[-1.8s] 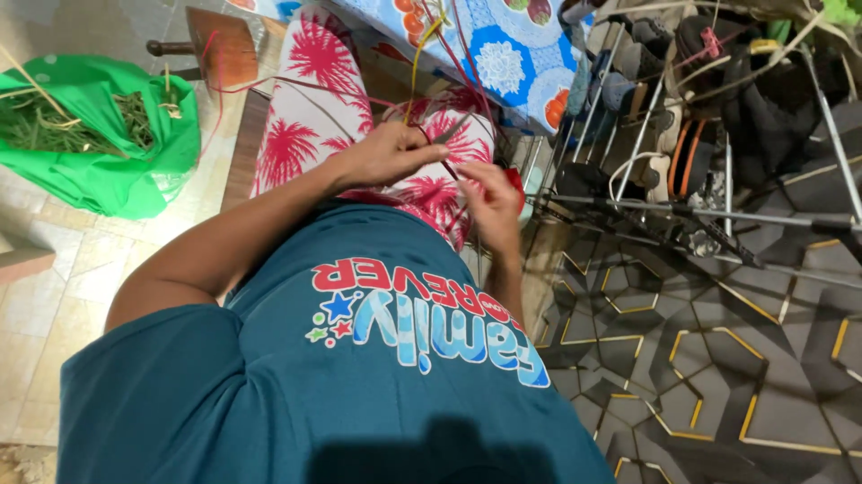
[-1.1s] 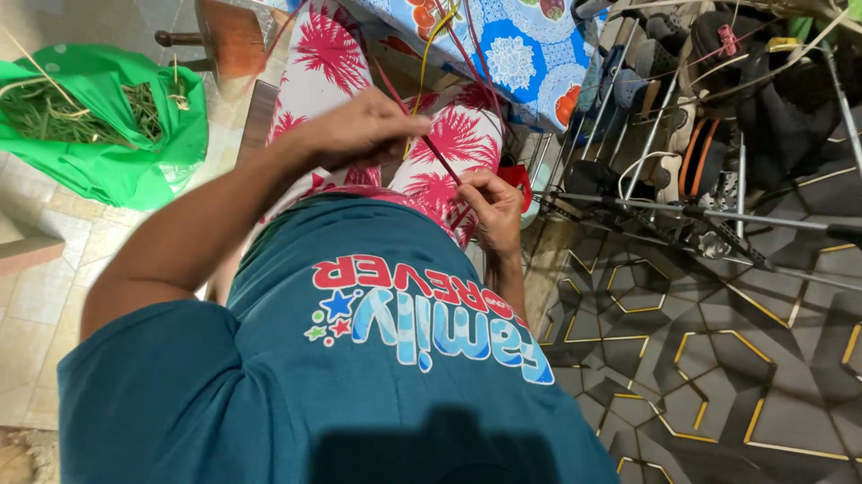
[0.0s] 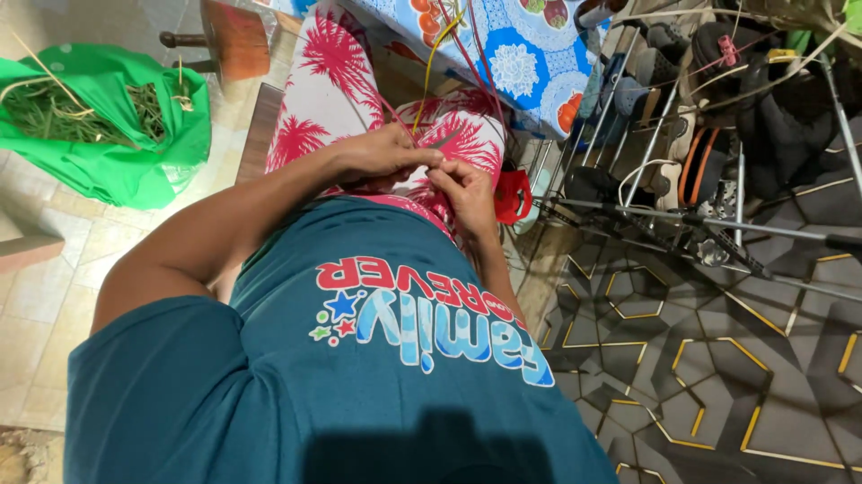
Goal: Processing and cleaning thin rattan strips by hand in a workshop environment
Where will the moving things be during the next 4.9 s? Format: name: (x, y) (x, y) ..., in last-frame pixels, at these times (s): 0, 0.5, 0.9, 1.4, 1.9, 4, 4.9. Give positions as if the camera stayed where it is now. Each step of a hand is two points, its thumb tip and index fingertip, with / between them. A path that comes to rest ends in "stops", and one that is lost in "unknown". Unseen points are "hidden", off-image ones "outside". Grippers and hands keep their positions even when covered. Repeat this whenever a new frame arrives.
small knife: (434, 145) (421, 150) (411, 154) (429, 161) (408, 124) hidden (411, 147)
thin red rattan strip: (393, 114) (394, 101) (380, 110) (351, 111) (402, 136) (410, 122) (439, 134)
left hand: (441, 158)/(403, 178) (304, 33)/(278, 53) (400, 181)/(413, 166) (421, 183)/(415, 172) (404, 150)/(390, 140) (349, 48)/(323, 38) (409, 157)/(400, 184)
right hand: (430, 174)/(430, 173) (463, 201)/(462, 201) (435, 173)/(436, 170) (429, 181)/(430, 181) (433, 179)/(434, 181) (444, 175)/(443, 179) (454, 155)/(461, 148)

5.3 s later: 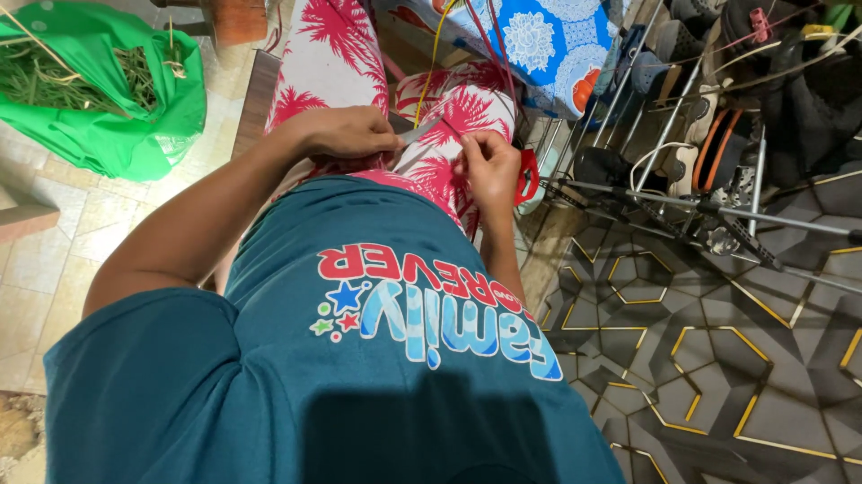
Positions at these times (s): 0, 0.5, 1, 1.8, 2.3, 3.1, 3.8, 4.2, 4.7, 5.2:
small knife: (408, 136) (400, 136) (443, 123) (384, 48) (399, 67) (425, 99) (414, 125) (409, 136) (458, 111) (387, 43)
thin red rattan strip: (442, 118) (441, 68) (405, 70) (417, 93) (460, 93) (428, 89) (463, 74) (448, 109) (443, 102) (434, 99)
left hand: (397, 148)/(385, 170) (410, 158)/(381, 167) (450, 134)/(420, 153) (412, 53)/(386, 90) unknown
right hand: (465, 139)/(462, 141) (484, 120)/(481, 122) (440, 144)/(439, 140) (463, 165)/(460, 166) (481, 163)/(480, 159) (467, 167)/(467, 168) (499, 132)/(504, 128) (462, 127)/(466, 120) (463, 137)/(463, 138) (513, 190)/(510, 193)

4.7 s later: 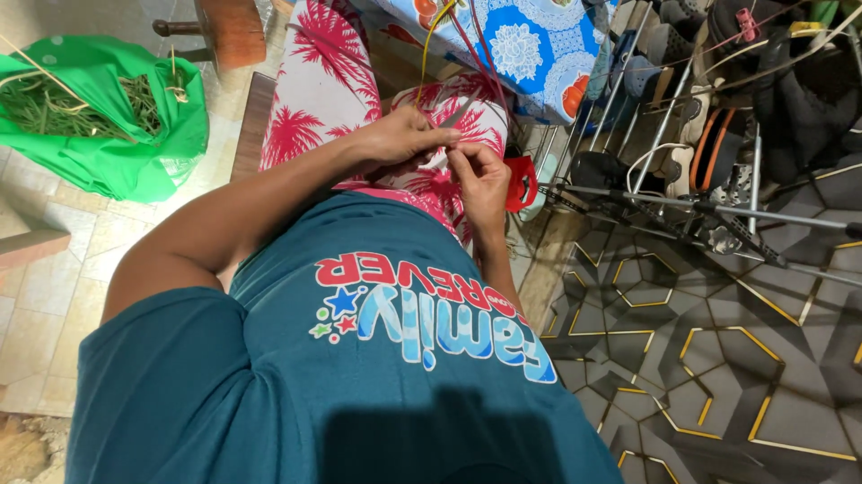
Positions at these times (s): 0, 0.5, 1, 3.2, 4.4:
small knife: (446, 124) (371, 62) (444, 128) hidden hidden
thin red rattan strip: (431, 116) (423, 113) (415, 104) (418, 136) (409, 111)
left hand: (456, 137)/(425, 158) (399, 61)/(369, 97) (452, 150)/(414, 168) (268, 58)/(265, 67) outside
right hand: (453, 148)/(452, 149) (507, 198)/(504, 201) (499, 183)/(509, 164) (460, 174)/(458, 178) (474, 174)/(474, 174)

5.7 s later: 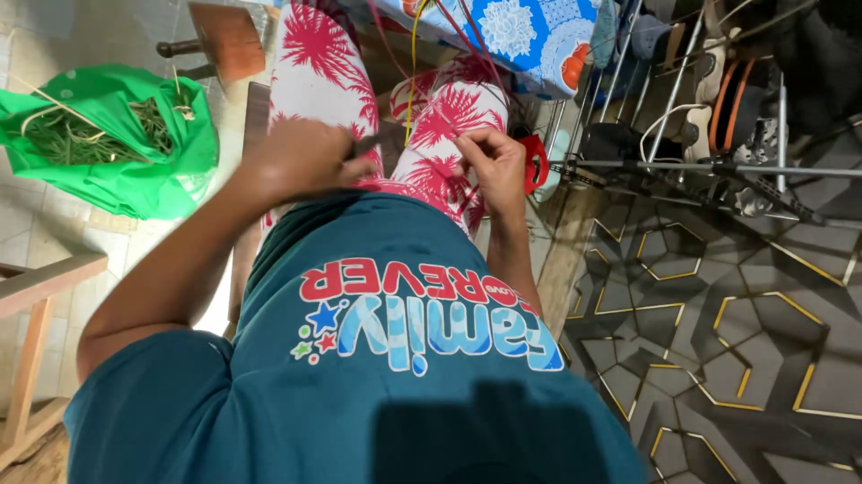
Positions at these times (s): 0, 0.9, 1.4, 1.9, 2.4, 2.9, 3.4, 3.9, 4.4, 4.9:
small knife: (364, 145) (438, 135) (370, 77) (432, 136) (429, 137) (426, 137) hidden hidden hidden hidden
thin red rattan strip: (424, 105) (396, 107) (404, 104) (390, 109) (401, 96) (388, 92) (401, 95) (390, 84) (405, 91) (417, 71)
left hand: (376, 163)/(336, 163) (442, 149)/(417, 169) (398, 74)/(375, 108) (445, 149)/(403, 162) (379, 42)/(348, 81) (439, 150)/(405, 168) (396, 54)/(365, 90) (425, 130)/(373, 141) (405, 60)/(370, 93) (422, 107)/(366, 129)
right hand: (456, 139)/(457, 141) (442, 154)/(439, 149) (457, 180)/(459, 184) (442, 154)/(442, 160) (452, 174)/(455, 181) (443, 158)/(442, 162) (452, 169)/(453, 177) (436, 152)/(438, 158) (446, 165)/(450, 173) (470, 132)/(471, 125)

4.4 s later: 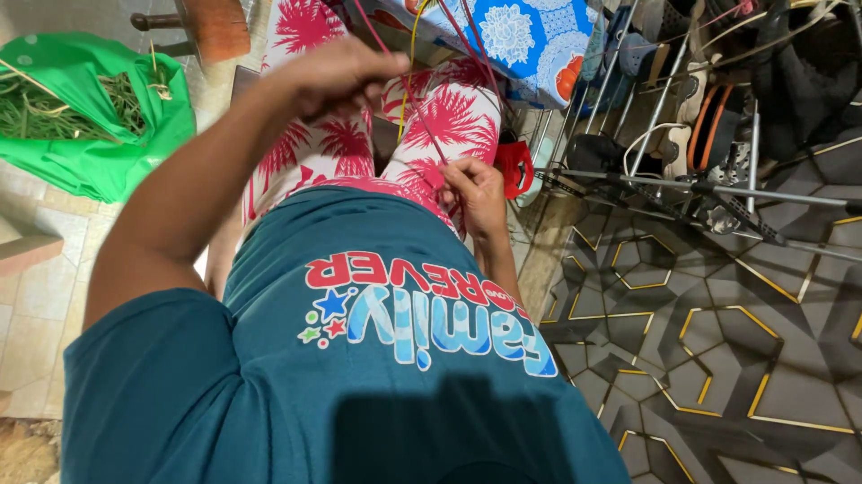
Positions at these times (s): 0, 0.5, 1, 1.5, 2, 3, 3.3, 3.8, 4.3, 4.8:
small knife: hidden hidden (400, 150) (376, 130) (308, 33) (337, 62) (274, 36) (391, 151) (272, 41) (431, 133)
thin red rattan strip: (407, 91) (420, 72) (394, 73) (392, 78) (400, 76) (405, 81) (397, 90) (390, 85) (394, 81) (428, 102)
left hand: (410, 60)/(371, 91) (424, 110)/(366, 128) (447, 127)/(416, 151) (435, 104)/(398, 124) outside/(341, 29) (398, 33)/(358, 58) (336, 36)/(361, 19) (450, 129)/(414, 152) (327, 10)/(315, 21) (443, 150)/(408, 165)
right hand: (442, 169)/(445, 177) (469, 138)/(471, 131) (440, 140)/(440, 139) (448, 155)/(451, 156) (473, 168)/(475, 170) (473, 175)/(468, 176) (474, 169)/(474, 172) (437, 146)/(439, 144) (475, 181)/(477, 183) (455, 150)/(454, 147)

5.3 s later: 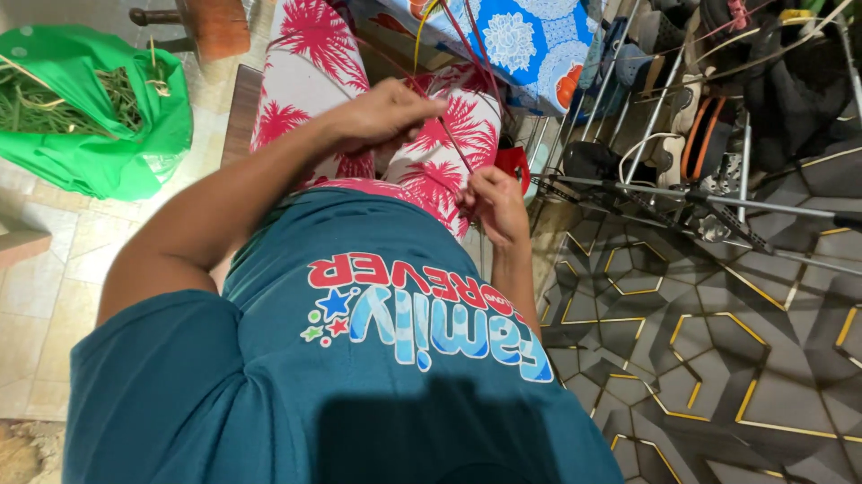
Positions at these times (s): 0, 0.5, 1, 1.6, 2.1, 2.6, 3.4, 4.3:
small knife: (420, 102) (420, 94) (455, 130) (321, 28) (445, 140) (313, 31) (407, 100) (409, 154)
thin red rattan strip: (435, 114) (428, 101) (422, 99) (432, 87) (391, 76) (422, 85) (418, 79) (405, 81)
left hand: (446, 106)/(412, 140) (441, 101)/(396, 133) (461, 145)/(407, 154) outside/(356, 27) (452, 148)/(405, 160) (362, 11)/(357, 20) (443, 100)/(415, 125) (462, 123)/(433, 156)
right hand: (473, 178)/(474, 179) (508, 210)/(517, 190) (458, 158)/(456, 164) (476, 186)/(474, 189) (443, 160)/(440, 168) (469, 185)/(467, 192) (457, 164)/(456, 167) (450, 138)/(453, 138)

